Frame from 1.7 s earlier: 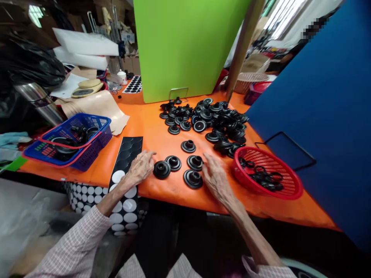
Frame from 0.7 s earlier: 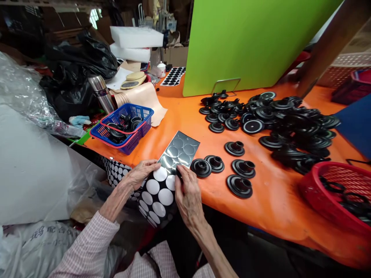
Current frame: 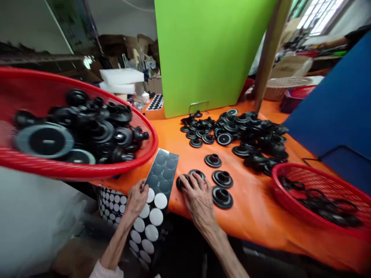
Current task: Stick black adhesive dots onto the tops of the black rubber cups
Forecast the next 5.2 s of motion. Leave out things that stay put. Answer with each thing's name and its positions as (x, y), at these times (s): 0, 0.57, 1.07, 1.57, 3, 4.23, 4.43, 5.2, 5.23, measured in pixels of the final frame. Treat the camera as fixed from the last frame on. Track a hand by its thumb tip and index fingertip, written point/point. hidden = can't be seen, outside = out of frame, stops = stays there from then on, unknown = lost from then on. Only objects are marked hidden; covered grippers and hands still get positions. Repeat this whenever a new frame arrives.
adhesive dot sheet: (154, 199) (154, 236) (151, 238) (151, 238) (151, 238) (132, 212) (130, 213) (132, 210) (133, 210)
left hand: (149, 186)/(150, 185) (162, 187)/(160, 180) unknown
right hand: (184, 189)/(178, 179) (168, 182)/(166, 173) (172, 191)/(166, 185) (192, 185)/(199, 171) (207, 175)/(212, 165) (149, 216)/(144, 221) unknown

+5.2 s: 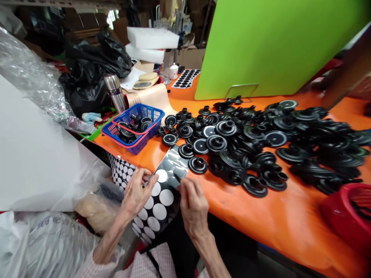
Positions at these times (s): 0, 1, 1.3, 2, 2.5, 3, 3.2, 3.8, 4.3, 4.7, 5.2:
adhesive dot sheet: (161, 190) (172, 180) (172, 180) (172, 180) (172, 180) (172, 180) (172, 180) (160, 187) (166, 189) (165, 189) (167, 174)
black rubber cup: (186, 151) (187, 158) (192, 175) (200, 190) (199, 190) (194, 190) (186, 185) hidden hidden hidden hidden
black adhesive dot: (178, 178) (201, 201) (208, 194) (197, 190) (196, 190) (191, 190) (185, 185) hidden hidden hidden hidden
left hand: (159, 177)/(156, 178) (182, 151)/(181, 151) (187, 174)/(189, 168) (196, 196)/(197, 177) (197, 192)/(198, 178) (191, 189)/(190, 178) (186, 186)/(185, 177) (148, 140)/(145, 136) (171, 179)/(173, 176) (170, 178)/(172, 174) (177, 179)/(168, 183)
right hand: (182, 184)/(176, 180) (211, 199)/(208, 191) (218, 195)/(215, 198) (210, 190)/(203, 194) (207, 191)/(204, 196) (200, 192)/(197, 195) (192, 188)/(194, 191) (170, 153)/(168, 148) (172, 189)/(177, 179) (172, 189)/(172, 181) (185, 194)/(179, 184)

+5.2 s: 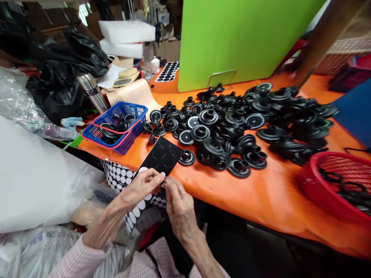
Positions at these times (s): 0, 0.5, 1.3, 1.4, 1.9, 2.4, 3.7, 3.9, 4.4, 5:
adhesive dot sheet: (152, 171) (155, 188) (149, 180) (155, 171) (155, 181) stops
black rubber cup: (187, 158) (187, 158) (187, 158) (187, 158) (170, 166) (166, 163) (168, 165) (167, 165) (167, 166) (164, 163)
black adhesive dot: hidden (202, 176) (183, 151) (191, 141) (184, 151) (176, 167) (167, 165) (167, 165) (166, 166) (164, 162)
left hand: (162, 174)/(155, 180) (176, 159)/(172, 158) (152, 161)/(148, 154) (157, 154)/(153, 145) (167, 166)/(170, 155) (165, 165)/(166, 156) (166, 172)/(169, 157) (165, 172)/(169, 158) (165, 166)/(168, 156) (163, 166)/(166, 156)
right hand: (172, 188)/(166, 179) (206, 178)/(203, 180) (177, 171)/(182, 151) (184, 165)/(185, 147) (180, 160)/(190, 152) (182, 168)/(181, 164) (174, 163)/(174, 169) (173, 163)/(173, 169) (174, 165)/(174, 169) (172, 163)/(175, 166)

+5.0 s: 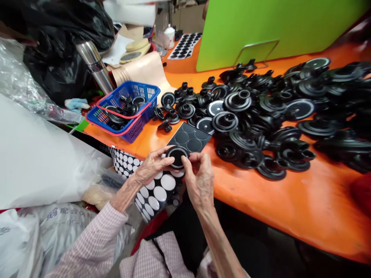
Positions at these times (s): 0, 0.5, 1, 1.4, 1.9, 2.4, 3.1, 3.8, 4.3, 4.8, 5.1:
adhesive dot sheet: (166, 173) (167, 171) (167, 173) (167, 173) (166, 178) (170, 178) (171, 176) (163, 176) (164, 182) stops
black rubber cup: (178, 157) (126, 90) hidden hidden hidden hidden hidden hidden hidden hidden hidden
black rubber cup: (165, 127) (165, 127) (165, 127) (165, 127) (165, 127) (165, 127) (165, 127) (165, 127) (170, 144) (186, 168) (184, 164)
black adhesive dot: (178, 157) (128, 89) hidden hidden hidden hidden hidden hidden hidden hidden hidden
black adhesive dot: hidden hidden (171, 150) (176, 152) (162, 163) (153, 155) (157, 166) (157, 162) (140, 161) (158, 179) (154, 172)
black adhesive dot: hidden hidden hidden hidden hidden (188, 160) (204, 159) (179, 155) (195, 152) (200, 152) (202, 162)
left hand: (177, 161)/(181, 149) (137, 101)/(128, 89) (168, 154)/(168, 154) (169, 155)/(169, 154) (176, 157)/(174, 157) (180, 160)/(173, 159) (178, 154)/(173, 144) (174, 141)/(174, 149) (166, 142)/(167, 139) (189, 171)/(183, 163) (186, 163)/(181, 157)
right hand: (189, 158)/(191, 161) (179, 167)/(177, 159) (176, 159)/(176, 151) (182, 153)/(177, 150) (172, 172)/(164, 164) (186, 173)/(187, 160) (205, 161)/(197, 162) (186, 156)/(185, 162) (203, 154)/(202, 157) (208, 156)/(208, 157) (211, 165)/(209, 167)

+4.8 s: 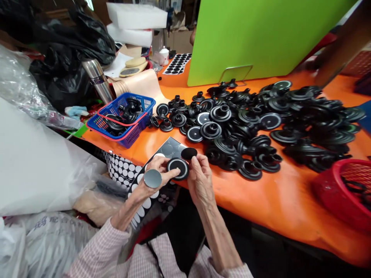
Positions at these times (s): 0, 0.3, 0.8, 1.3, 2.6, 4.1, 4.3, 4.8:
black rubber cup: (154, 122) (154, 122) (154, 122) (154, 122) (154, 122) (160, 134) (177, 153) (176, 154)
black adhesive dot: (152, 178) (149, 172) (145, 172) (145, 172) (145, 171) (141, 147) (156, 167) (166, 162)
black adhesive dot: (189, 154) (191, 163) (181, 167) (177, 165) (176, 166) hidden hidden hidden
left hand: (180, 171)/(175, 164) (177, 164)/(173, 159) (174, 172)/(176, 155) (174, 172)/(177, 156) (174, 166)/(176, 154) (161, 135)/(159, 131) (175, 152)/(172, 150) (176, 156)/(174, 150)
right hand: (195, 157)/(196, 159) (197, 165)/(196, 167) (188, 166)/(190, 171) (186, 163)/(184, 169) (183, 165)/(183, 169) (174, 168)/(170, 162) (183, 168)/(178, 156) (160, 187)/(152, 182)

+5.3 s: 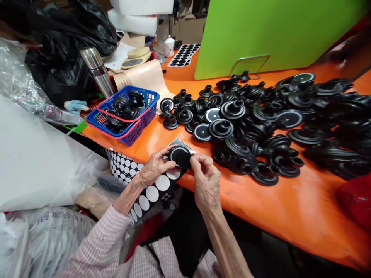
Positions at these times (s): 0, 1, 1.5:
right hand: (192, 157)/(190, 160) (189, 156)/(187, 159) (186, 158)/(183, 160)

